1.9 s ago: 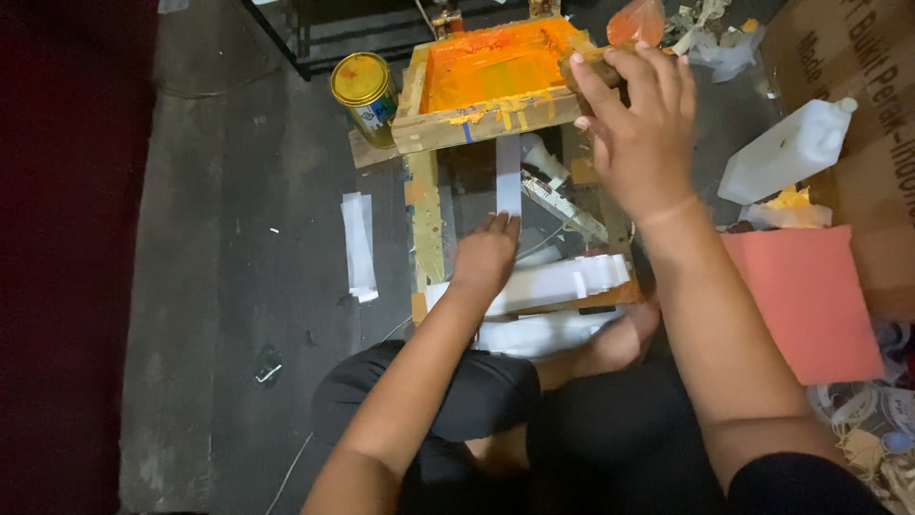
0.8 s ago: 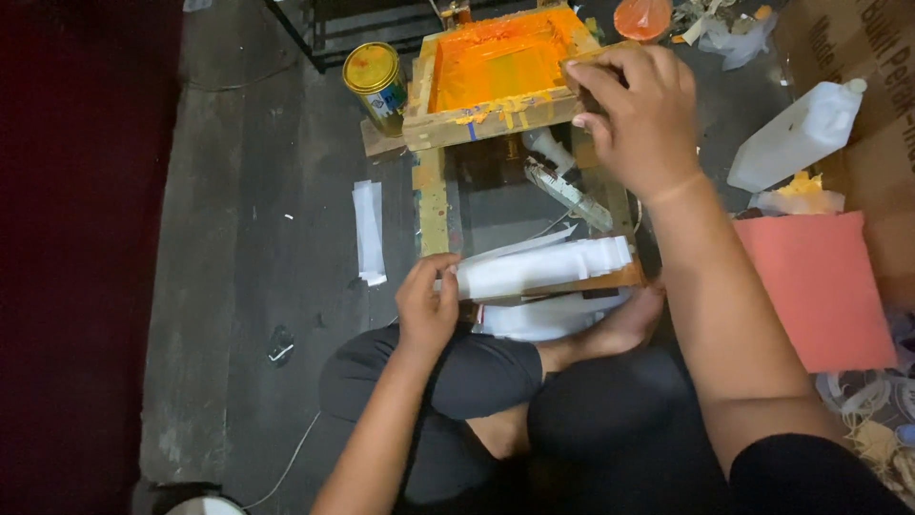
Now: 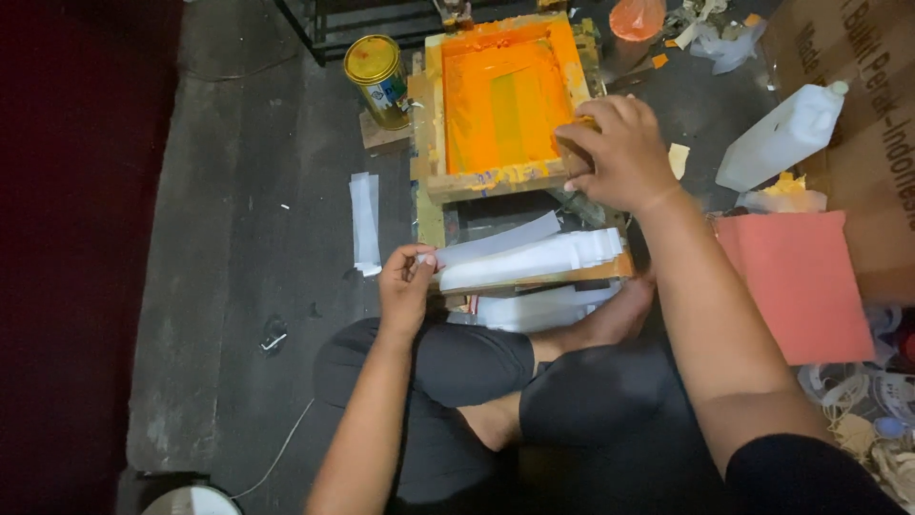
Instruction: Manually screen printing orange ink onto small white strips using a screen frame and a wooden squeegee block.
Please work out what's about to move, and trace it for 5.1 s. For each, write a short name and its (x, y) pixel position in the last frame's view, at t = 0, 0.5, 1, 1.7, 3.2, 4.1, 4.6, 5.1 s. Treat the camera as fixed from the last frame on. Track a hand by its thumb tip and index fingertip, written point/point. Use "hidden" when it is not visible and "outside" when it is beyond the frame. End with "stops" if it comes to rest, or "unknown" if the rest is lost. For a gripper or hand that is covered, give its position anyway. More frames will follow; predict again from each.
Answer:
wooden squeegee block: (576, 146) (573, 171) (585, 162) stops
translucent white strip: (490, 242) (489, 231) (495, 223) (516, 209) (517, 222) (500, 215) (464, 188) (353, 192)
left hand: (431, 262)/(431, 252) (429, 256)/(427, 247) (446, 263)/(440, 256) (481, 266)/(474, 253) (479, 272)/(475, 264) (442, 250)/(443, 238) (394, 238)/(404, 228) (368, 246)/(366, 244)
right hand: (574, 186)/(562, 136) (572, 206)/(549, 156) (571, 221)/(564, 151) (490, 259)/(496, 258) (552, 199)/(548, 198) (559, 192)/(561, 176) (524, 156)/(527, 143) (362, 152)/(350, 147)

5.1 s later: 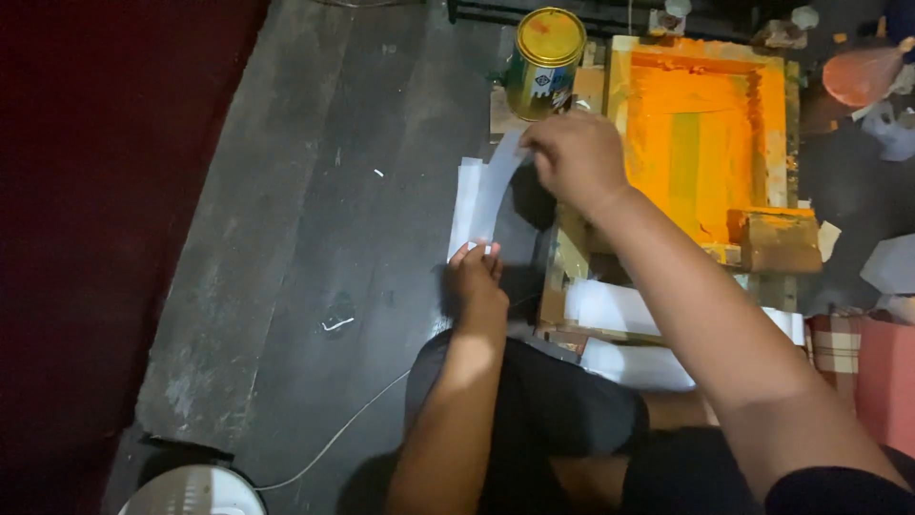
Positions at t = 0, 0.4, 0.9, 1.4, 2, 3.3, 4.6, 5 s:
translucent white strip: (493, 186) (476, 207) (473, 204) (476, 201) (500, 214) stops
left hand: (481, 246)/(474, 241) (479, 249)/(469, 250) (477, 249)/(468, 246) (461, 247)/(438, 254) (551, 244)/(545, 219) (626, 323)/(632, 301) (634, 306)/(649, 302) (632, 303)/(607, 250)
right hand: (540, 153)/(531, 144) (497, 197)/(487, 175) (499, 216)/(482, 187) (535, 242)/(520, 214) (832, 306)/(835, 283) (696, 332)/(681, 302) (718, 328)/(709, 312) (710, 322)/(699, 319)

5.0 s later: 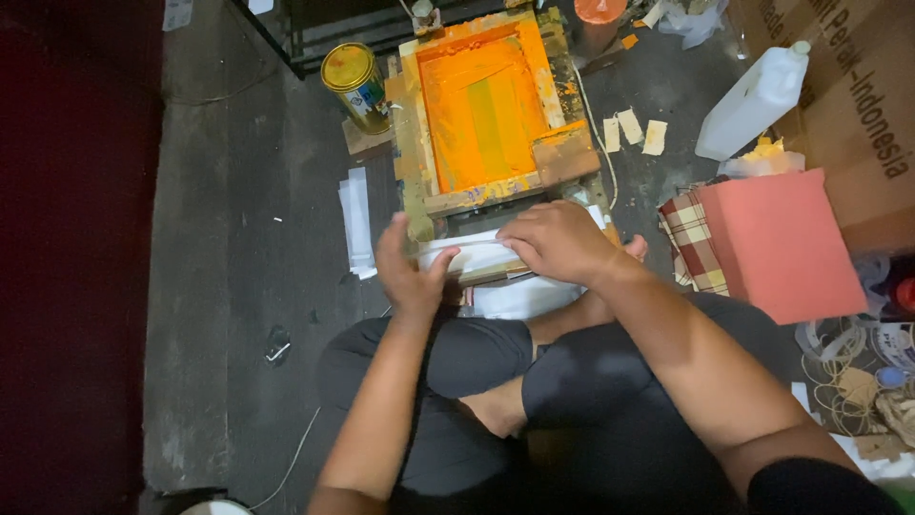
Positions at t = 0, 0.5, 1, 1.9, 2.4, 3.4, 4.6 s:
wooden screen frame with orange ink: (485, 112) (485, 112) (485, 112) (485, 112) (485, 112) (485, 112) (461, 23)
wooden squeegee block: (563, 153) (563, 153) (563, 153) (563, 153) (563, 153) (559, 149) outside
translucent white strip: (483, 243) (492, 198) (506, 203) (515, 210) (477, 196) (478, 196) (447, 198)
left hand: (459, 251)/(403, 217) (484, 265)/(457, 228) (483, 259)/(474, 240) (480, 259)/(476, 241) (455, 249)/(450, 234) (456, 249)/(452, 234) (438, 255)/(435, 242)
right hand: (508, 241)/(507, 241) (495, 242)/(494, 226) (492, 238)/(489, 220) (554, 169)/(559, 162) (549, 193)/(544, 158) (538, 194)/(538, 156) (538, 5)/outside

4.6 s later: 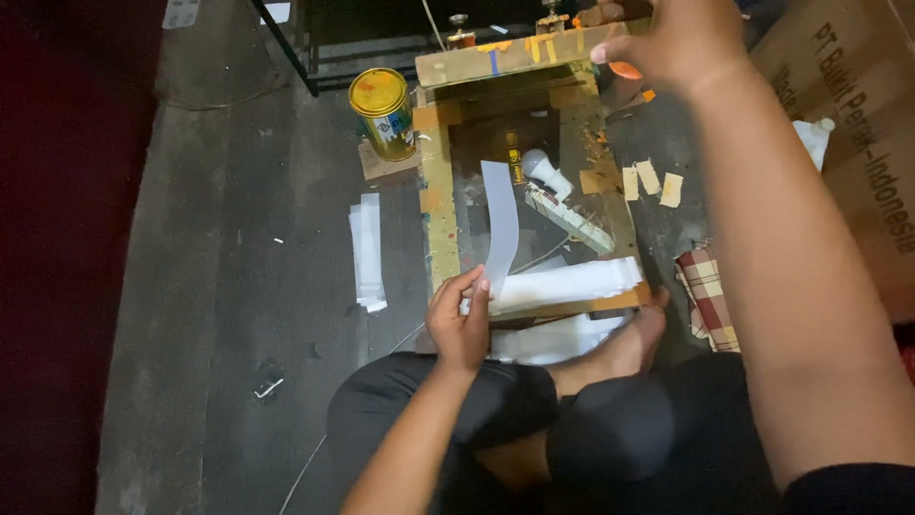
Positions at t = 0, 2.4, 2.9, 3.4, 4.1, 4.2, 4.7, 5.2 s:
wooden screen frame with orange ink: (515, 60) hidden hidden (503, 43) (522, 88) (521, 97) (522, 129) (520, 137)
wooden squeegee block: (615, 20) hidden hidden hidden (621, 81) (615, 104) (609, 152) (606, 156)
translucent white strip: (502, 229) (517, 169) (520, 170) (530, 178) stops
left hand: (485, 285)/(481, 272) (522, 235)/(519, 206) (523, 235)/(518, 201) (492, 200)/(474, 163) (422, 203)/(443, 164) (418, 212)/(445, 176) (431, 235)/(449, 215) (449, 237)/(447, 233)

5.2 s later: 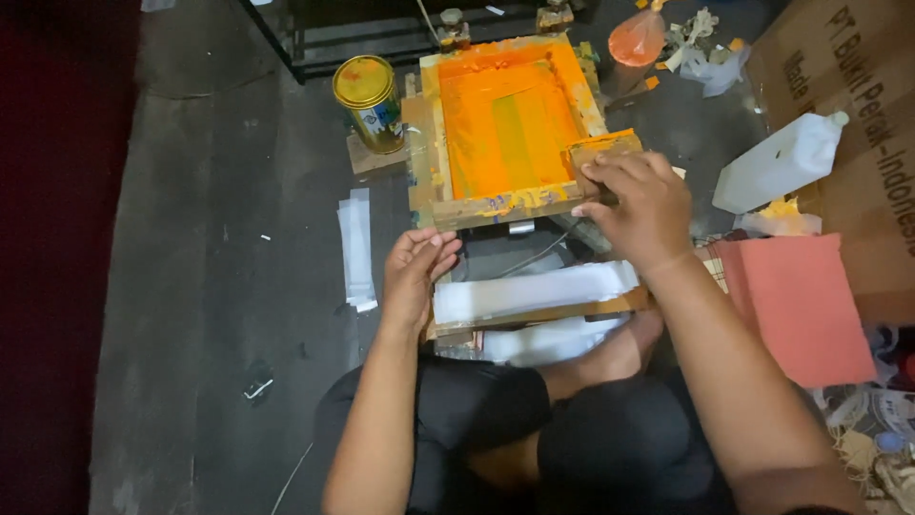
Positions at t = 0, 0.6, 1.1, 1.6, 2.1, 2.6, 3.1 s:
wooden screen frame with orange ink: (513, 129) (514, 133) (514, 137) stops
wooden squeegee block: (603, 159) (596, 172) (594, 183) (595, 191) (591, 183) (560, 142) (515, 202)
left hand: (438, 239)/(436, 234) (451, 242)/(441, 229) (457, 254)/(446, 238) (455, 257)/(451, 243) stops
right hand: (580, 204)/(585, 169) (583, 220)/(583, 182) (583, 228)/(580, 194) (583, 232)/(582, 208) (588, 200)/(586, 180) (579, 153)/(567, 127) (501, 216)/(505, 201)

